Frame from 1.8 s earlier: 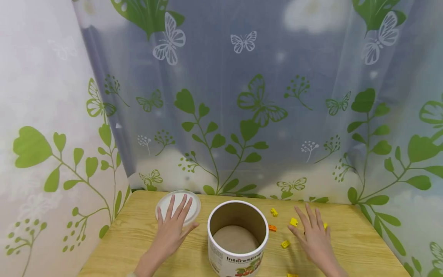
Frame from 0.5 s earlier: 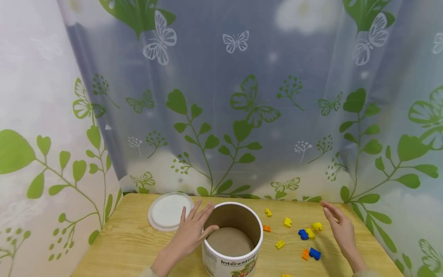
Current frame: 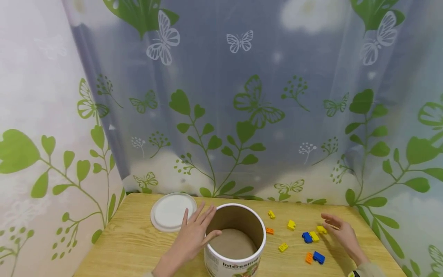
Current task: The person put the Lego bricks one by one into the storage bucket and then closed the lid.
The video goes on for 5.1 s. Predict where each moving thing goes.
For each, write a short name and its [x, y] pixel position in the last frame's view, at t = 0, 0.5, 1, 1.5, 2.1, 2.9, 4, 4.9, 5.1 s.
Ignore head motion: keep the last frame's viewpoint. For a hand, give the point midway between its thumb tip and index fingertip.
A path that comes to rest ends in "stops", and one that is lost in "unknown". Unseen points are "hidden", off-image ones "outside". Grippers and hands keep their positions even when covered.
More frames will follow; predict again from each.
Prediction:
yellow Lego brick: [322, 229] [322, 229] [323, 231] [324, 225] [317, 219] [300, 212] [268, 206] [245, 219] [244, 220]
right hand: [316, 215] [312, 222] [313, 225] [314, 218] [307, 213] [292, 207] [261, 203] [239, 216] [239, 216]

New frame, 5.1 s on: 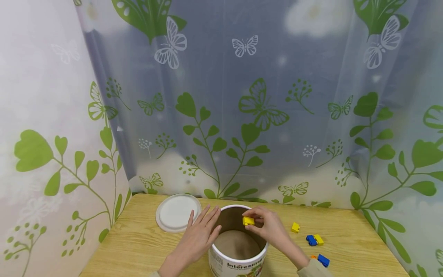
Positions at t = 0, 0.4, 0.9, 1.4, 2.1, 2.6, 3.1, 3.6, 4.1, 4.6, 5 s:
yellow Lego brick: [248, 221] [246, 247] stops
yellow Lego brick: [319, 239] [319, 239] [319, 239] [319, 239] [319, 239] [319, 239] [319, 239] [319, 240] [321, 236] [319, 231] [316, 228]
right hand: [243, 217] [244, 215] [257, 206] [279, 202] [305, 215] [309, 227] [310, 234] [312, 235] [314, 231] [312, 225] [310, 223]

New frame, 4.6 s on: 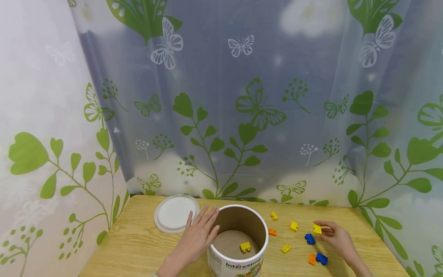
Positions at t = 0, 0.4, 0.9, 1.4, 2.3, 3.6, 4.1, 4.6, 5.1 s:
yellow Lego brick: [317, 229] [314, 226] [311, 224] [303, 220] [281, 212] [243, 214] [246, 239] stops
right hand: [310, 224] [308, 221] [305, 219] [297, 215] [277, 208] [240, 211] [241, 208] [258, 200] [285, 206]

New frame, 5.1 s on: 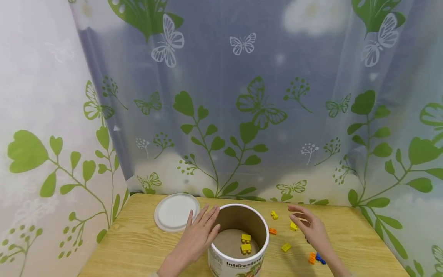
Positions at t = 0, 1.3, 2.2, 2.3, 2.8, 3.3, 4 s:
blue Lego brick: [320, 259] [320, 259] [321, 256] [321, 255] [314, 241] [306, 231] [295, 216]
right hand: [286, 205] [311, 243] [310, 250] [310, 248] [304, 233] [296, 224] [286, 210]

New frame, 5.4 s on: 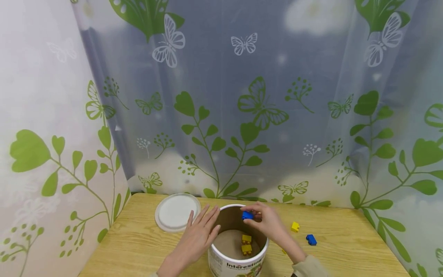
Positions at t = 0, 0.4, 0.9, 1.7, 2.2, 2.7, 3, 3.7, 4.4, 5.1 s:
blue Lego brick: [248, 215] [240, 218] [219, 249] stops
blue Lego brick: [311, 239] [311, 239] [311, 239] [311, 239] [311, 239] [311, 239] [311, 239] [310, 240] [300, 225] [290, 219]
right hand: [242, 211] [235, 213] [235, 211] [278, 200] [294, 210] [300, 224] [302, 229] [302, 234] [292, 220] [282, 214]

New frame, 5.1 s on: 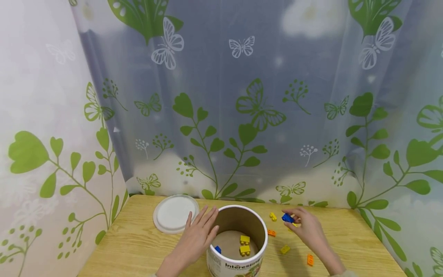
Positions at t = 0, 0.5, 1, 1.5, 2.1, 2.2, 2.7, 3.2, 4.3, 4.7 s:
blue Lego brick: [288, 219] [275, 214] [254, 214] [238, 220] [234, 246] stops
right hand: [280, 214] [267, 210] [248, 211] [233, 215] [232, 214] [232, 212] [250, 204] [274, 207] [296, 240] [300, 253]

